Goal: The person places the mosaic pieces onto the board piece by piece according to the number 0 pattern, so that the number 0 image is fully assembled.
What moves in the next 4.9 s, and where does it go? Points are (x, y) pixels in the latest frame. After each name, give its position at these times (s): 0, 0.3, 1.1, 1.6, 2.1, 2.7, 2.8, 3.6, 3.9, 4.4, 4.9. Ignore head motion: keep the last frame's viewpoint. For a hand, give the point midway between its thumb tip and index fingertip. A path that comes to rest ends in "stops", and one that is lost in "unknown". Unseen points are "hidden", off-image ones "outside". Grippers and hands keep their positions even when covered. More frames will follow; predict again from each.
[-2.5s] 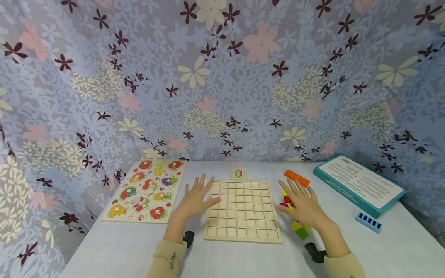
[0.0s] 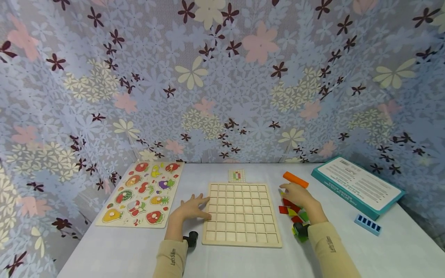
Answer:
yellow quarter-circle mosaic piece: hidden hidden (282, 195) (273, 190) (267, 188) (261, 188) (259, 188) (248, 189) (245, 190) (240, 190) (236, 192)
right hand: (286, 191) (285, 194) (285, 195) (277, 189) (271, 188) (264, 185) (263, 185) (253, 187) (250, 188) (244, 188) (240, 190)

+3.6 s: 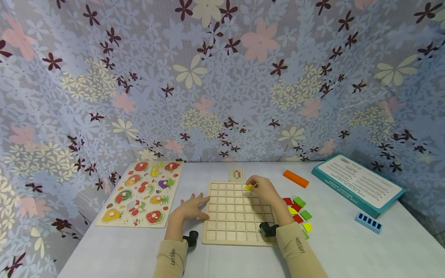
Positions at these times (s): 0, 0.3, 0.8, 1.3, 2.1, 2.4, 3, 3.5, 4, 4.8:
yellow quarter-circle mosaic piece: (248, 188) (245, 189) (240, 190) (235, 192) (231, 193) stops
right hand: (253, 186) (250, 187) (244, 187) (240, 189) (237, 190) (236, 191) (236, 191) (238, 189) (246, 191) (266, 191)

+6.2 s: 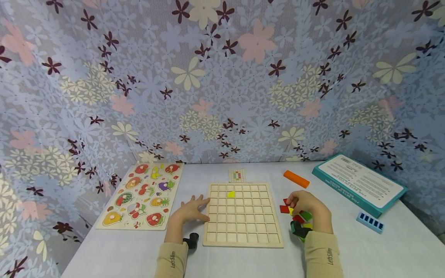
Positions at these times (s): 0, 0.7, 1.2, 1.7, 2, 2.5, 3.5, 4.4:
yellow quarter-circle mosaic piece: (291, 210) (290, 206) (289, 203) (284, 198) (279, 193) (269, 189) (254, 191) (247, 193)
right hand: (295, 209) (293, 206) (292, 203) (287, 197) (283, 193) (274, 187) (261, 189) (253, 191)

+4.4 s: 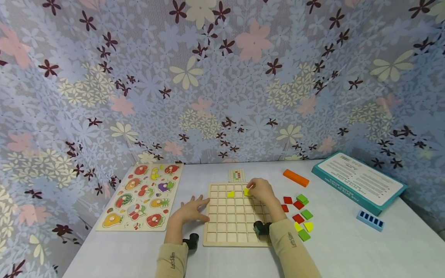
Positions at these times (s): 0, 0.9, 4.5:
right hand: (253, 190) (253, 193) (287, 194)

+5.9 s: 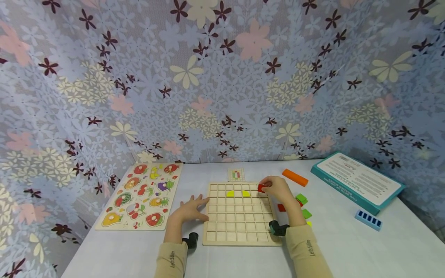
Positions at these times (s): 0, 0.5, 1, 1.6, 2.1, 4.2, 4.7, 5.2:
red square mosaic piece: (261, 188) (249, 190) (240, 191) stops
right hand: (266, 186) (254, 186) (246, 187) (245, 187) (245, 189) (271, 193) (275, 197) (284, 204)

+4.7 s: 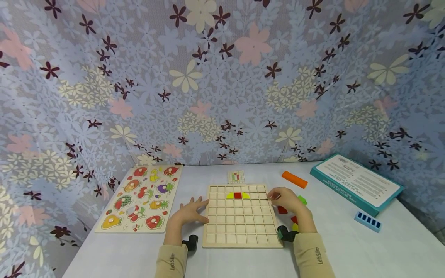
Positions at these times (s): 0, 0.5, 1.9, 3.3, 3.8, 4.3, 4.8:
red square mosaic piece: (282, 210) (282, 210) (279, 200) (264, 195) (259, 196) (253, 198) (248, 201)
right hand: (275, 200) (284, 208) (281, 197) (269, 192) (264, 193) (259, 195) (256, 199)

